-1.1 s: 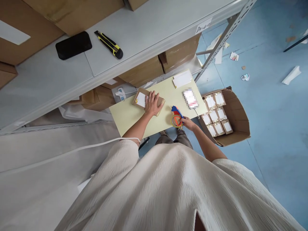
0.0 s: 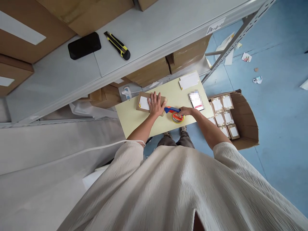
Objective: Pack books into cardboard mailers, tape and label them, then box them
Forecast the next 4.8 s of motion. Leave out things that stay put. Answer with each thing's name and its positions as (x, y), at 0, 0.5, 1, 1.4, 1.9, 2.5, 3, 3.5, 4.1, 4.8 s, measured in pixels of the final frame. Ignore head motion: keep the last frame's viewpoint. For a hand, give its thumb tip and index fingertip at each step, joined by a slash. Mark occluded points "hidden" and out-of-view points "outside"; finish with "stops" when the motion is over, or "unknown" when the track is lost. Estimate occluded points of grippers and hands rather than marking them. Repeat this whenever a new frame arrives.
small brown cardboard mailer with white label: hidden (151, 103) (151, 103) (151, 103) (150, 111) (149, 113) (150, 112) (152, 113) (149, 110) (148, 112)
blue and orange tape dispenser: (175, 114) (176, 111) (180, 118) (181, 113) (176, 78) (154, 32) stops
right hand: (177, 118)/(178, 115) (178, 115)/(180, 112) (179, 119)/(178, 115) (181, 118)/(185, 114) (181, 85)/(186, 85) (161, 43)/(157, 25) (157, 98)/(159, 92) unknown

